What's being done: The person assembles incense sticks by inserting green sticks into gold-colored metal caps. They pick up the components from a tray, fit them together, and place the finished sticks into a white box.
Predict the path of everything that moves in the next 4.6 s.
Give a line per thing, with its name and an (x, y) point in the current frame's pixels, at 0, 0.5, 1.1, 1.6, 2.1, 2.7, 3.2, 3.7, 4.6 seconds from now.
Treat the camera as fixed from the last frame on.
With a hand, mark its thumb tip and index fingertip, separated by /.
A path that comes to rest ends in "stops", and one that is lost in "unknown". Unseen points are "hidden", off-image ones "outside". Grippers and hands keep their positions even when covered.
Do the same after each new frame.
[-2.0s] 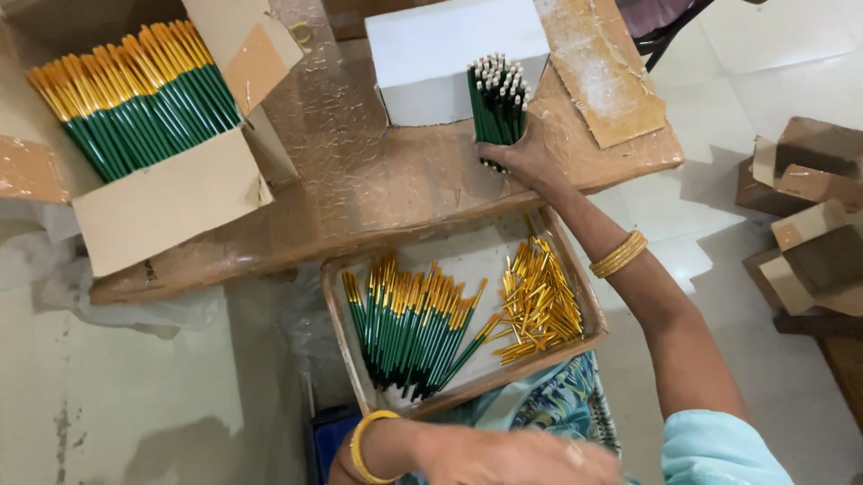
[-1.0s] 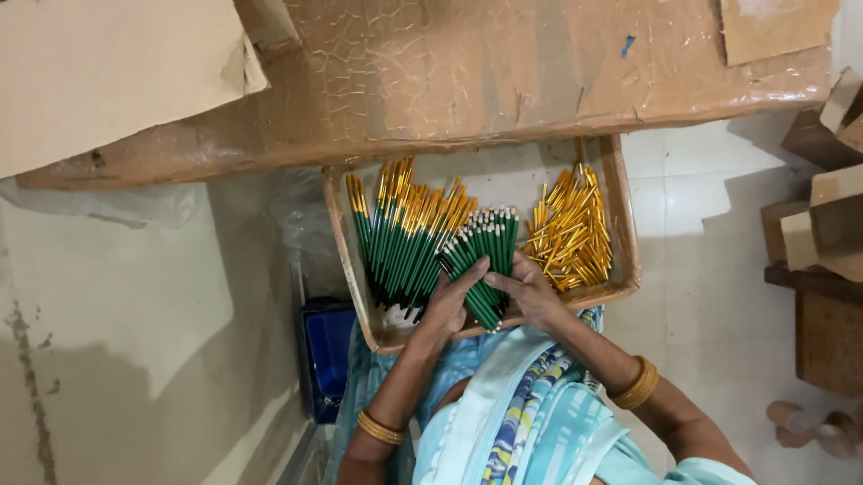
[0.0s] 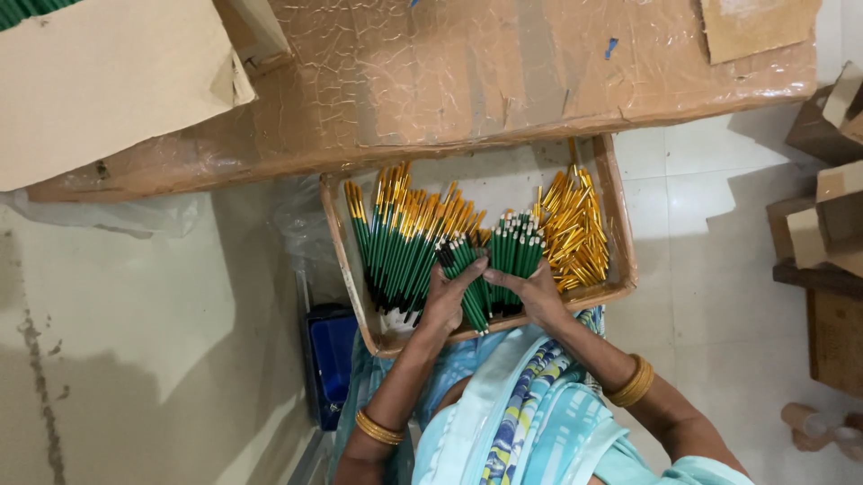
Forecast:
bundle of green sticks: (494, 267) (480, 290) (491, 268) (492, 270) (483, 292) (496, 271) (499, 269) (493, 299) (498, 286)
left hand: (482, 264)/(479, 252) (473, 276)/(480, 245) (481, 271)/(479, 251) (471, 275)/(466, 259) (471, 290)/(489, 250) (474, 278)/(482, 251) (477, 275)/(484, 254) (479, 278)/(486, 255) (483, 283)/(490, 247)
right hand: (491, 276)/(491, 258) (506, 293)/(484, 280) (488, 284)/(485, 265) (493, 281)/(487, 253) (502, 320)/(482, 284) (494, 275)/(492, 257) (499, 277)/(499, 260) (504, 299)/(495, 286) (499, 288)/(498, 264)

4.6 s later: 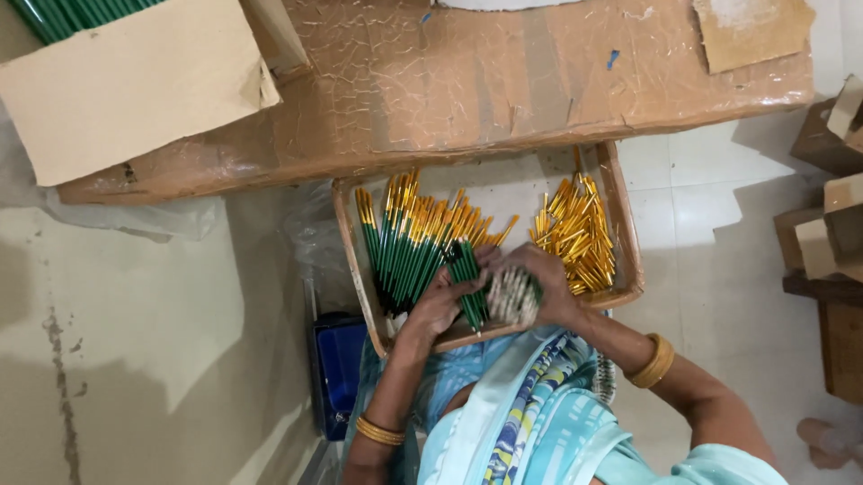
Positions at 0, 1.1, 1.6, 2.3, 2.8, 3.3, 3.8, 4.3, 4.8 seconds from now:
bundle of green sticks: (499, 288) (576, 129) (534, 126) (503, 109) (626, 80) (623, 78) (616, 83) (662, 70) (646, 75)
white cardboard box: (506, 4) (506, 4) (506, 4) (506, 4) (506, 4) (506, 4) (506, 4) (506, 4) outside
left hand: (484, 286)/(491, 251) (506, 181)/(494, 120) (581, 155)/(572, 91) (532, 70)/(524, 29) (600, 135)/(585, 47) (619, 132)/(617, 84) (618, 123)/(606, 71) (530, 41)/outside (492, 59)/outside
right hand: (500, 290)/(498, 267) (505, 162)/(499, 120) (503, 181)/(485, 122) (511, 182)/(515, 96) (591, 76)/(615, 62) (607, 95)/(618, 53) (580, 97)/(597, 72) (634, 47)/(657, 36) (610, 62)/(633, 47)

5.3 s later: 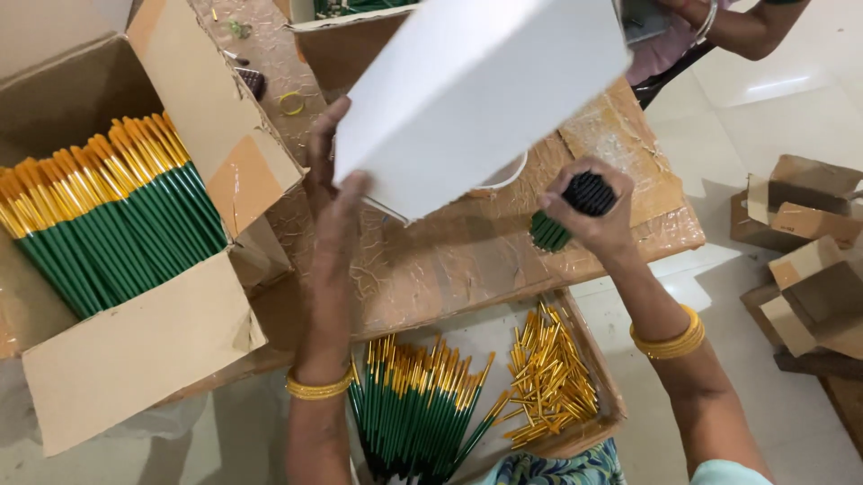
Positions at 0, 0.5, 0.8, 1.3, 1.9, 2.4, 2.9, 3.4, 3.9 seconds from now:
bundle of green sticks: (573, 209) (542, 115) (505, 131) (491, 123) (492, 127) (522, 109) (616, 85) (678, 140) (655, 156)
white cardboard box: (475, 94) (429, 47) (418, 44) (388, 48) (405, 50) (429, 49) (469, 65) (502, 96) (476, 147)
left hand: (372, 179)/(341, 105) (310, 167)/(313, 94) (315, 164)/(311, 98) (310, 166)/(299, 100) (326, 163)/(308, 100) (338, 161)/(316, 97) (365, 162)/(336, 98) (443, 190)/(386, 111) (428, 221)/(409, 145)
right hand: (543, 197)/(558, 188) (533, 99)/(561, 64) (488, 120)/(497, 104) (461, 114)/(479, 99) (462, 123)/(479, 106) (510, 85)/(523, 63) (620, 44)/(630, 29) (667, 105)/(687, 97) (638, 126)/(658, 127)

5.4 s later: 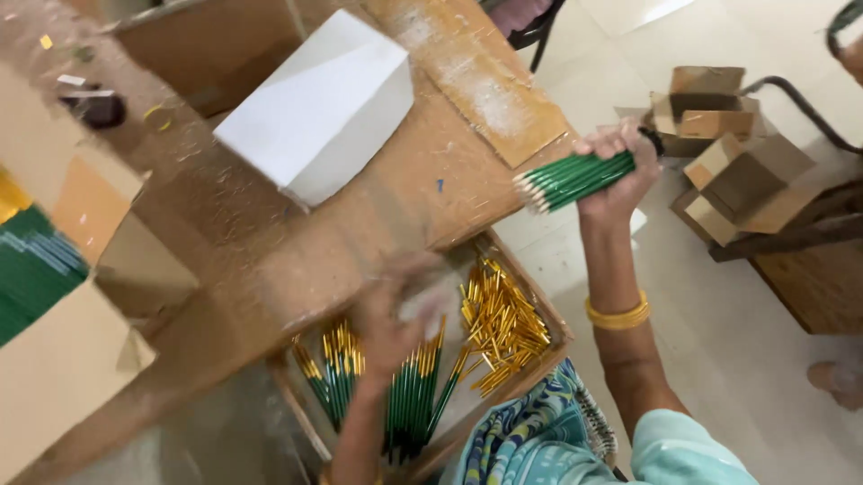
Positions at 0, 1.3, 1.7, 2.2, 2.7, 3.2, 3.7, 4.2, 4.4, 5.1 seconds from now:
bundle of green sticks: (588, 172) (404, 387) (388, 381) (383, 387) (394, 387) (386, 400) (364, 405) (374, 402) (379, 397) (365, 395)
gold metal cap: hidden hidden hidden (454, 279) (431, 315) hidden hidden hidden hidden hidden
gold metal cap: hidden hidden hidden hidden hidden hidden (410, 297) (410, 337) (417, 335) hidden
left hand: (436, 291)/(423, 258) (430, 403)/(426, 392) (417, 390)/(408, 378) (414, 391)/(406, 383) (425, 401)/(417, 383) (409, 403)/(391, 394) (397, 406)/(387, 392) (414, 415)/(405, 399) (415, 406)/(399, 390) (400, 397)/(388, 385)
right hand: (629, 134)/(629, 140) (454, 311)/(456, 301) (447, 295)/(448, 290) (443, 284)/(440, 278) (432, 302)/(432, 310) (420, 318)/(429, 319) (405, 303)/(406, 300) (406, 335)/(407, 342) (415, 330)/(416, 336) (421, 290)/(424, 284)

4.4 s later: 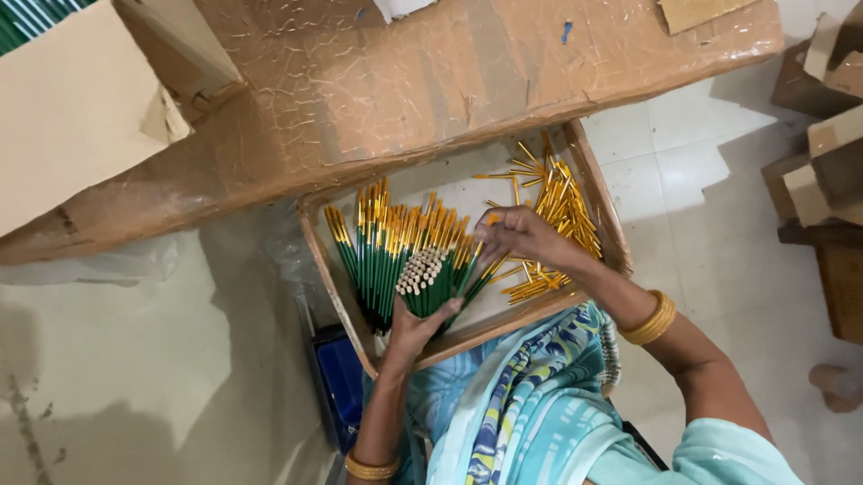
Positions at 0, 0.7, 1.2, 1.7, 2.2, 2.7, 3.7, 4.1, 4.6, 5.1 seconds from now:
gold metal cap: hidden (494, 183) (502, 217) hidden hidden hidden hidden hidden hidden hidden
left hand: (458, 304)/(445, 284) (446, 291)/(436, 277) (454, 293)/(451, 278) (441, 293)/(428, 282) (450, 293)/(443, 277) (459, 295)/(453, 282) (463, 297)/(453, 278) (471, 298)/(461, 273) (460, 293)/(450, 278) (463, 294)/(455, 278)
right hand: (483, 231)/(480, 239) (496, 196)/(501, 190) (503, 209)/(500, 216) (507, 238)/(496, 224) (496, 211)/(493, 214) (500, 215)/(498, 219) (489, 214)/(484, 219) (491, 214)/(487, 222) (494, 216)/(489, 222) (505, 220)/(501, 226)

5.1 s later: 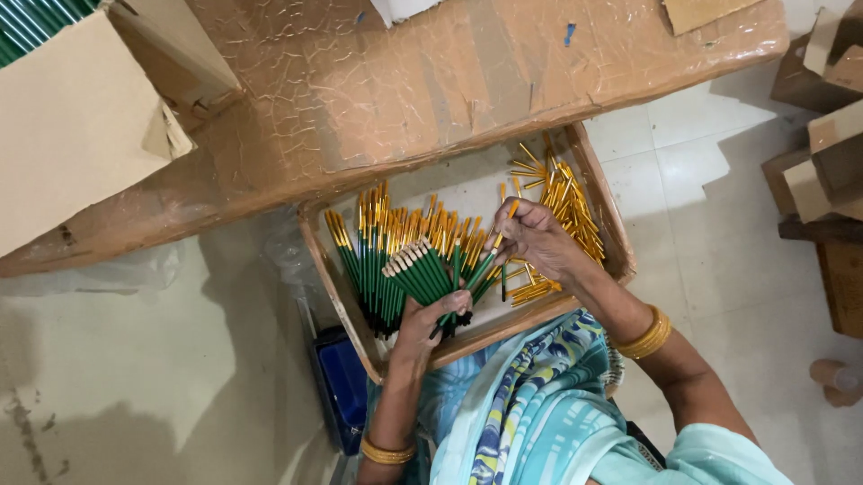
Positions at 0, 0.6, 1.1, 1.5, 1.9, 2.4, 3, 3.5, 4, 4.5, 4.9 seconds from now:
gold metal cap: hidden hidden (500, 186) (494, 227) hidden hidden hidden hidden hidden hidden hidden
gold metal cap: hidden hidden hidden hidden hidden hidden hidden (500, 197) (499, 229) hidden hidden
left hand: (464, 296)/(456, 280) (456, 295)/(441, 285) (448, 292)/(442, 278) (469, 287)/(463, 273) (457, 309)/(445, 301) (463, 290)/(456, 278) (465, 298)/(453, 290) (462, 292)/(452, 282) (473, 289)/(462, 275) (458, 304)/(448, 299) (465, 292)/(459, 279)
right hand: (506, 223)/(502, 228) (494, 198)/(497, 187) (492, 191)/(492, 188) (490, 232)/(487, 235) (534, 169)/(535, 159) (507, 201)/(502, 208) (514, 193)/(515, 178) (502, 195)/(501, 194) (498, 224)/(496, 231) (526, 170)/(525, 149) (504, 209)/(499, 213)

